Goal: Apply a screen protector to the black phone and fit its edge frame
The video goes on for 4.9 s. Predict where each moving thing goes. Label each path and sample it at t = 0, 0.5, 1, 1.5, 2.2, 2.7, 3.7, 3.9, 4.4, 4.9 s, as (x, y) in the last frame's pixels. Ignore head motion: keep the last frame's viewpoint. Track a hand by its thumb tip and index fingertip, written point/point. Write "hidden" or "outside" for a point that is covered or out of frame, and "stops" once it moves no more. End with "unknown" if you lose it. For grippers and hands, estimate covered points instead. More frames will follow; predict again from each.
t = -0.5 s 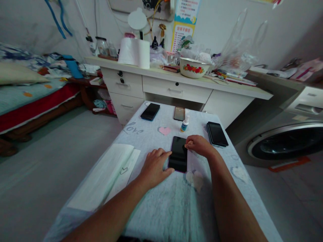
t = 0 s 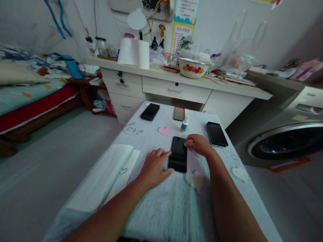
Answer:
right hand: (187, 144)/(186, 145) (181, 136)/(180, 137) (174, 136)/(173, 138) (172, 146)/(171, 147) (178, 139)/(177, 139) (174, 149)/(173, 150) (172, 157)/(170, 161) (171, 164)/(170, 168) (173, 157)/(171, 159) (180, 143)/(179, 143)

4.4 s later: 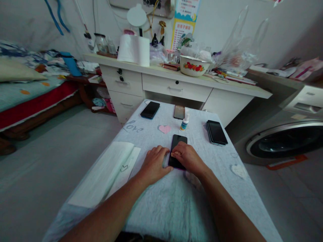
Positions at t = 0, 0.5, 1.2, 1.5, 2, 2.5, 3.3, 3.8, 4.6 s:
right hand: (173, 154)/(172, 156) (180, 141)/(179, 141) (176, 142)/(175, 142) (173, 152)/(172, 155) (171, 165)/(170, 168) (180, 167)/(179, 170) (182, 168)/(181, 171) (185, 168)/(184, 171) (177, 156)/(176, 157)

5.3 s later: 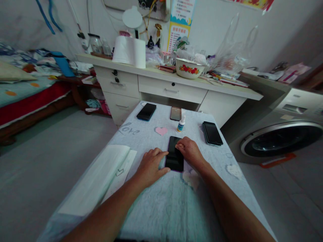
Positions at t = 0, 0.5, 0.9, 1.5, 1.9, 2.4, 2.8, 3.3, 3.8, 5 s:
right hand: (177, 146)/(177, 147) (173, 148)/(172, 149) (173, 148)/(173, 149) (173, 158)/(172, 159) (174, 141)/(174, 141) (173, 138)/(172, 139) (170, 150)/(170, 151) (171, 137)/(170, 138) (181, 136)/(180, 137) (182, 172)/(181, 173)

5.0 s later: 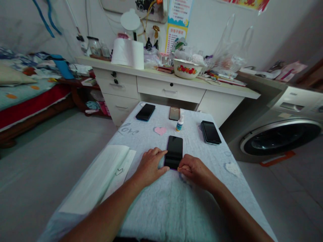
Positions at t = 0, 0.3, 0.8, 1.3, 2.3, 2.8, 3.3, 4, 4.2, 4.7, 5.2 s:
black phone with purple edge: (174, 153) (174, 153) (174, 153) (174, 153) (172, 148) (170, 146) (173, 147) (171, 148) (169, 150) (171, 147) (172, 146)
left hand: (167, 168)/(168, 152) (167, 168)/(168, 152) (167, 169)/(168, 153) (166, 169)/(164, 162) (163, 156)/(162, 150) (158, 148)/(157, 146) (161, 152)/(162, 149) (162, 155)/(165, 153) stops
right hand: (180, 170)/(179, 171) (178, 164)/(178, 165) (176, 139)/(175, 140) (181, 137)/(179, 137) (183, 136)/(182, 137) (183, 137)/(184, 138) (187, 132)/(187, 133) (181, 137)/(179, 139) (175, 141)/(173, 143) (164, 151)/(162, 152) (167, 148)/(164, 151)

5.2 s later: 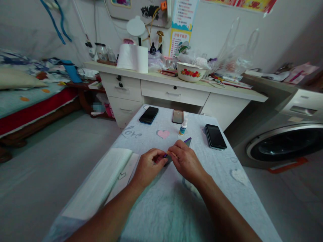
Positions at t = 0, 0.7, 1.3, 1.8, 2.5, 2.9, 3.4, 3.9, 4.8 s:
right hand: (170, 153)/(167, 156) (173, 152)/(170, 155) (167, 155)/(165, 159) (166, 155)/(163, 159) (165, 155)/(163, 158) (181, 148)/(178, 151) (193, 144)/(190, 145) (170, 154)/(165, 155) (189, 147)/(185, 147)

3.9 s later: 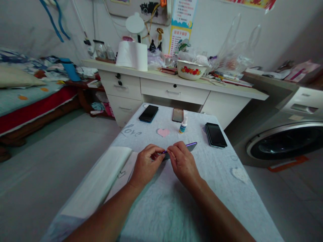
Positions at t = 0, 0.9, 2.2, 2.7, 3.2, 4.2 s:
right hand: (170, 152)/(165, 153) (189, 145)/(185, 145) (176, 151)/(172, 151) (181, 150)/(176, 150) (168, 157)/(163, 157) (200, 147)/(196, 147)

